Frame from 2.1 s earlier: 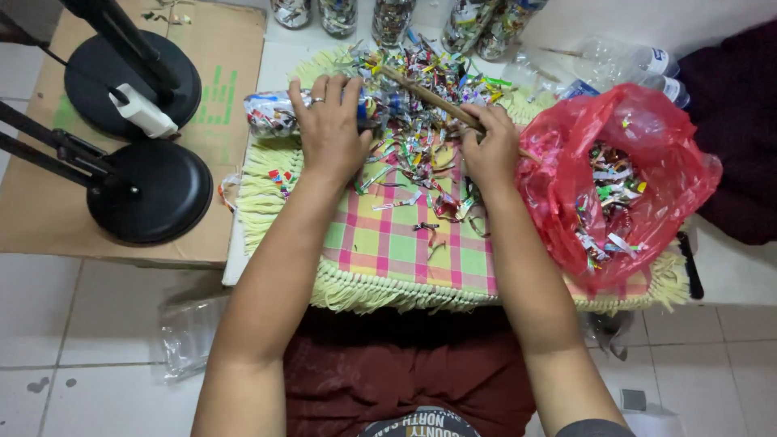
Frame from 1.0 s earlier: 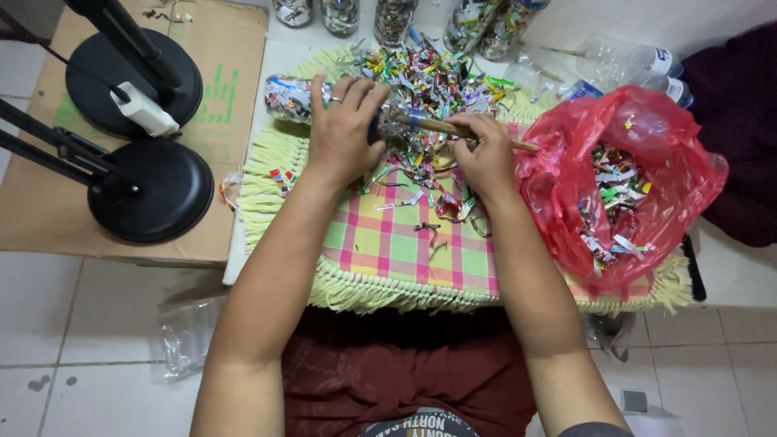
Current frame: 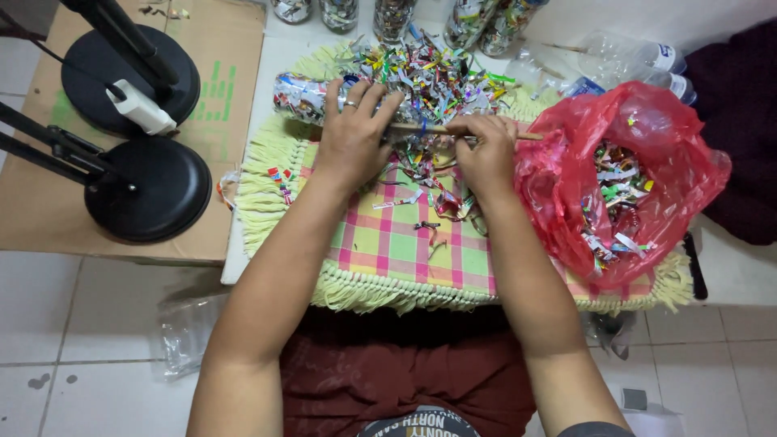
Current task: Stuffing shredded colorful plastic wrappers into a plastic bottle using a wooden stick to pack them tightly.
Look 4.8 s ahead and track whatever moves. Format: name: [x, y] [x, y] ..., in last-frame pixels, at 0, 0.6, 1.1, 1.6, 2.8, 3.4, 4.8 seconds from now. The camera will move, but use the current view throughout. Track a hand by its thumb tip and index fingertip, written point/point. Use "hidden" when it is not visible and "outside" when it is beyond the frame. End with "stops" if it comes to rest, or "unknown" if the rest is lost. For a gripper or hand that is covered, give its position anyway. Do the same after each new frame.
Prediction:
clear plastic bottle stuffed with wrappers: [348, 109] [349, 112] [325, 99] [348, 111] [345, 109] [348, 113] [330, 108]
wooden stick: [459, 131] [455, 130] [489, 114] [454, 130] [474, 121] [464, 121] [486, 128]
left hand: [394, 137]/[401, 94] [392, 136]/[401, 97] [378, 121]/[381, 75] [401, 137]/[403, 92] [395, 135]/[402, 89] [397, 142]/[400, 91] [383, 134]/[377, 81]
right hand: [454, 137]/[449, 124] [452, 135]/[446, 129] [494, 117]/[482, 111] [446, 132]/[439, 125] [469, 127]/[457, 117] [461, 127]/[451, 115] [436, 144]/[434, 128]

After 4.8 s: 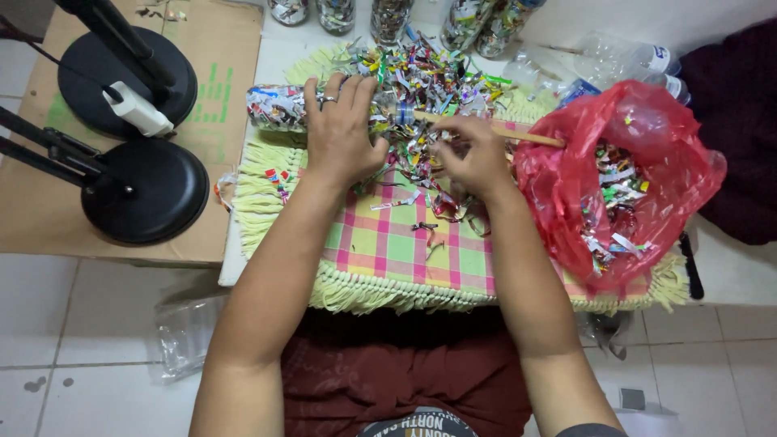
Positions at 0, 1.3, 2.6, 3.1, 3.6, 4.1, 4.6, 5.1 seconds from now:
clear plastic bottle stuffed with wrappers: [328, 109] [348, 113] [340, 110] [341, 109] [352, 112] [353, 112] [359, 112] [352, 110]
left hand: [381, 136]/[374, 83] [394, 147]/[395, 95] [392, 140]/[389, 89] [391, 140]/[391, 92] [394, 144]/[400, 93] [394, 143]/[398, 92] [396, 154]/[410, 99] [398, 141]/[399, 91]
right hand: [433, 145]/[431, 129] [433, 136]/[434, 130] [420, 186]/[414, 138] [425, 164]/[416, 155] [439, 133]/[451, 119] [430, 139]/[423, 137] [451, 128]/[443, 89] [458, 126]/[448, 109]

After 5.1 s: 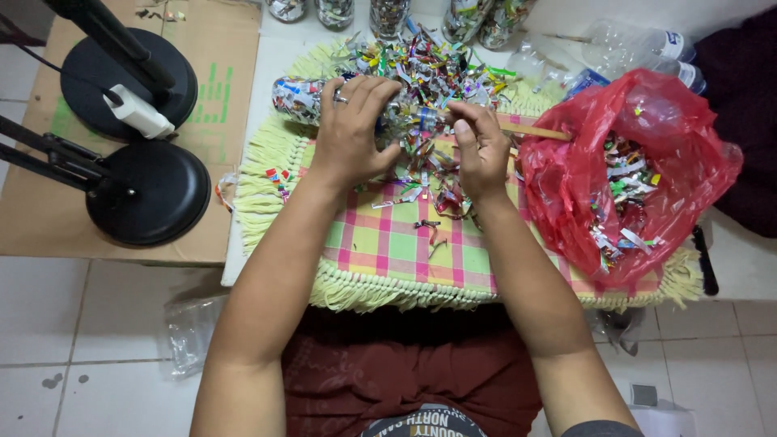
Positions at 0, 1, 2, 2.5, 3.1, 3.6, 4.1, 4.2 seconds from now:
right hand: [460, 122]/[449, 105] [496, 128]/[461, 103] [404, 175]/[396, 151] [408, 191]/[407, 150] [423, 200]/[412, 139] [424, 167]/[414, 131] [422, 166]/[407, 157] [423, 165]/[408, 157]

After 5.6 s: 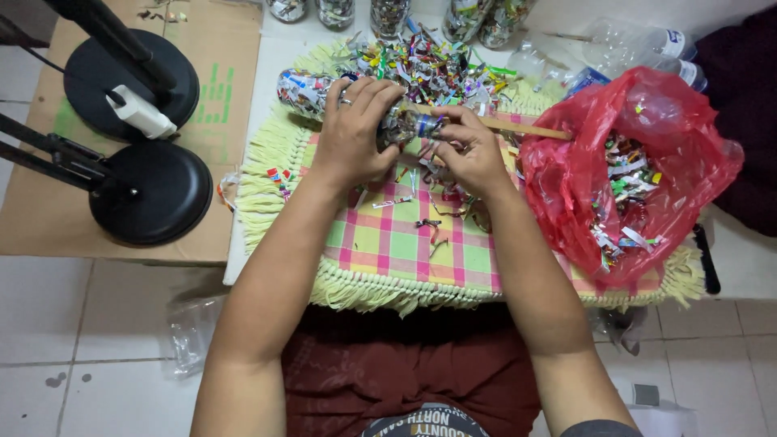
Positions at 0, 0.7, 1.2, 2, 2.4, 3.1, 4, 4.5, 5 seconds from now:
left hand: [398, 144]/[402, 90] [400, 153]/[411, 103] [393, 139]/[396, 86] [400, 145]/[402, 90] [401, 149]/[405, 93] [402, 150]/[406, 92] [398, 141]/[398, 85] stops
right hand: [433, 142]/[426, 135] [411, 176]/[426, 100] [460, 132]/[452, 116] [451, 133]/[447, 101] [446, 133]/[424, 107] [453, 130]/[428, 105] [420, 181]/[424, 153] [442, 134]/[441, 127] [442, 138]/[431, 123]

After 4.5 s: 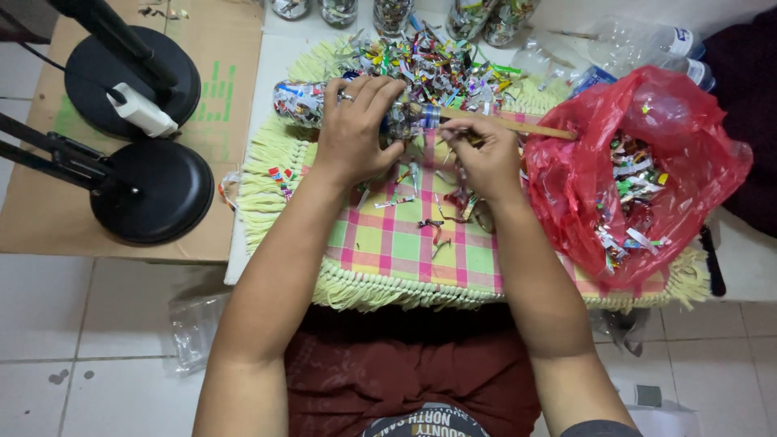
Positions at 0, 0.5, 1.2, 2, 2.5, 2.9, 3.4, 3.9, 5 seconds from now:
right hand: [444, 133]/[443, 125] [444, 137]/[433, 122] [452, 135]/[443, 121] [447, 147]/[453, 90] [450, 129]/[447, 124] [443, 148]/[426, 130] [406, 175]/[422, 132] [419, 167]/[413, 141] [436, 184]/[424, 138]

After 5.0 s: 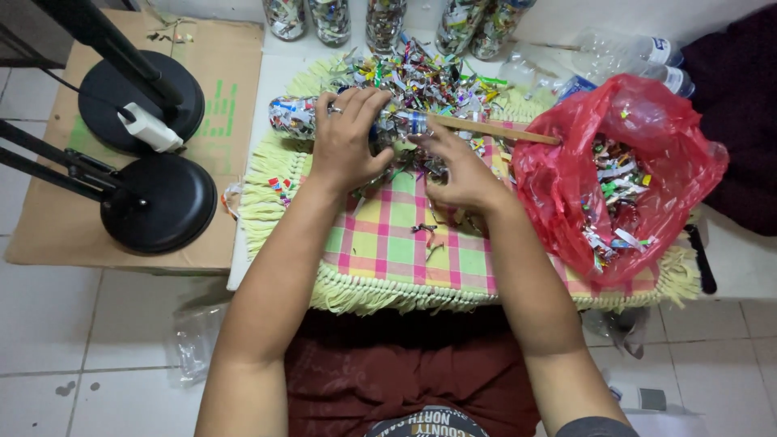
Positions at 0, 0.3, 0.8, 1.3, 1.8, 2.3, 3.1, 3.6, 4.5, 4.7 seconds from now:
bunch of colorful wrapper shreds: [430, 164] [423, 160] [421, 155] [443, 141] [432, 136] [437, 136] hidden hidden hidden hidden
left hand: [386, 144]/[391, 95] [385, 147]/[392, 95] [385, 147]/[391, 95] [387, 151]/[399, 99] [383, 149]/[394, 97] [391, 155]/[402, 102] [391, 152]/[402, 99] [392, 157]/[406, 106] [385, 146]/[395, 91] [385, 144]/[395, 91]
right hand: [429, 191]/[416, 148] [417, 171]/[413, 158] [426, 157]/[415, 150] [441, 137]/[436, 131] [420, 156]/[420, 140] [438, 165]/[433, 102] [450, 142]/[441, 110] [426, 164]/[415, 106] [440, 157]/[443, 139] [417, 201]/[434, 168]

